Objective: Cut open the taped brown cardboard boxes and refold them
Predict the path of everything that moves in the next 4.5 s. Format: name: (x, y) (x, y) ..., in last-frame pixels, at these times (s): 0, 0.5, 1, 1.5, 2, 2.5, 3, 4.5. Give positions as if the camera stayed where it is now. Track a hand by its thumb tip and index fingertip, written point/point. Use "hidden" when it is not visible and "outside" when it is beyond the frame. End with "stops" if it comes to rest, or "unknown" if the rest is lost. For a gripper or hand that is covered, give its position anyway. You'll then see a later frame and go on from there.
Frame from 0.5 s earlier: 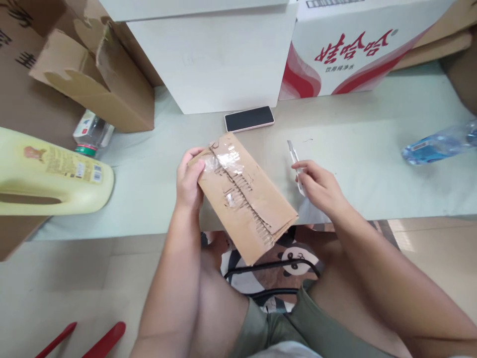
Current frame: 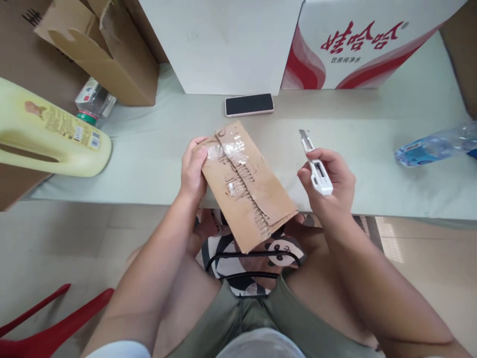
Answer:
taped brown cardboard box: (246, 186) (271, 188) (270, 189) (270, 189) (269, 188) (270, 188) (266, 185) (251, 128)
white utility knife: (316, 164) (382, 169) (304, 177) (293, 177) (290, 180) (295, 182) (289, 184) (303, 141)
left hand: (208, 143)/(210, 143) (235, 146)/(232, 149) (239, 146)/(242, 145) (236, 150)/(242, 144) (236, 150)/(242, 145) (237, 149)/(242, 144) (237, 149)/(241, 145) (198, 136)/(204, 135)
right hand: (299, 169)/(305, 161) (377, 179)/(362, 161) (283, 180)/(273, 163) (280, 179)/(271, 168) (280, 183)/(267, 172) (281, 182)/(265, 173) (281, 186)/(265, 176) (277, 174)/(277, 154)

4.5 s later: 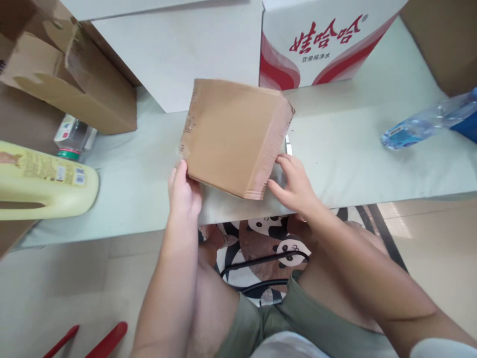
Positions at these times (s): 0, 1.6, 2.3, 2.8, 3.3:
taped brown cardboard box: (235, 139) (216, 162) (225, 166) (295, 111) (389, 39)
left hand: (182, 157)/(190, 155) (163, 163)/(180, 163) (155, 165)/(167, 162) (153, 169)/(160, 170) (159, 159)/(167, 164)
right hand: (268, 181)/(265, 161) (288, 160)/(284, 158) (275, 175)/(279, 180) unknown

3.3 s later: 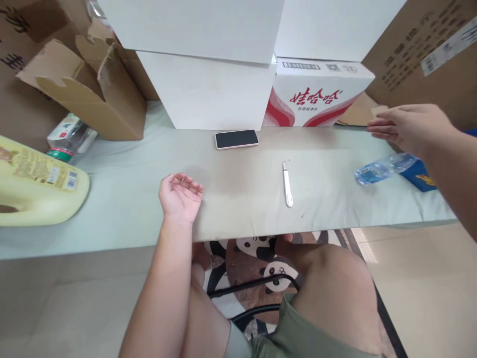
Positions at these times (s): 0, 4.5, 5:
left hand: (174, 172)/(181, 177) (87, 227)/(104, 220) (55, 210)/(84, 195)

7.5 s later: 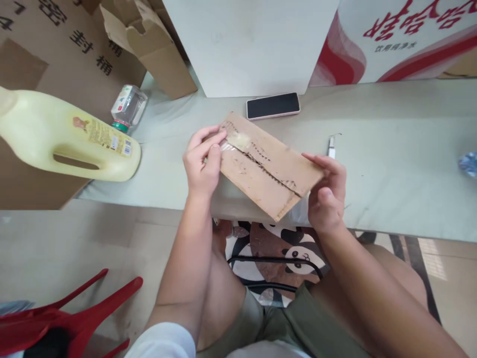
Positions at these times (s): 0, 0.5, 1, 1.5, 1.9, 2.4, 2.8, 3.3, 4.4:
taped brown cardboard box: (265, 167) (244, 124) (282, 129) (261, 165) (258, 170) (260, 171) (266, 168) (265, 169) (258, 164)
white utility knife: (332, 149) (332, 149) (332, 149) (332, 149) (332, 149) (326, 159) (347, 153) (311, 175) (285, 184)
left hand: (219, 141)/(223, 133) (175, 138)/(184, 136) (241, 153)/(249, 174) (211, 140)/(211, 129) (228, 151)/(219, 139) (227, 153)/(218, 141) (228, 152)/(223, 140) stops
right hand: (318, 188)/(309, 161) (277, 186)/(266, 160) (310, 191)/(310, 147) (300, 188)/(291, 168) (307, 184)/(289, 166) (322, 169)/(331, 149) (335, 152)/(333, 138) (293, 165)/(284, 150) (272, 178)/(267, 177)

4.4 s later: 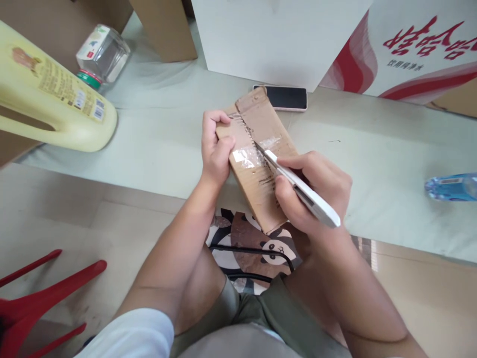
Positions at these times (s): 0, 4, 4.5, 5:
taped brown cardboard box: (261, 159) (257, 156) (230, 150) (252, 177)
right hand: (284, 178)/(277, 176) (322, 174)/(309, 192) (307, 164)/(303, 178) (322, 164)/(314, 146)

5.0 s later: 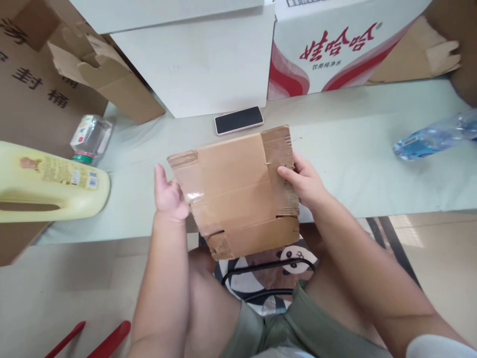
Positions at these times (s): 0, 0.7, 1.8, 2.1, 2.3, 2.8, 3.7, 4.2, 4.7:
taped brown cardboard box: (238, 194) (219, 145) (406, 50) stops
open brown cardboard box: (116, 80) (116, 80) (116, 80) (116, 80) (116, 80) (116, 80) (116, 80) (170, 126) (220, 187)
left hand: (161, 157)/(200, 166) (170, 162)/(174, 156) (169, 162)/(169, 176) (162, 167)/(163, 182) (142, 175)/(141, 191) (121, 182)/(117, 198) (109, 186)/(106, 201) (92, 200)/(90, 215) (89, 191)/(144, 186)
right hand: (275, 169)/(271, 154) (274, 176)/(277, 181) outside (360, 87)/(358, 78) (232, 118)/(228, 108) unknown

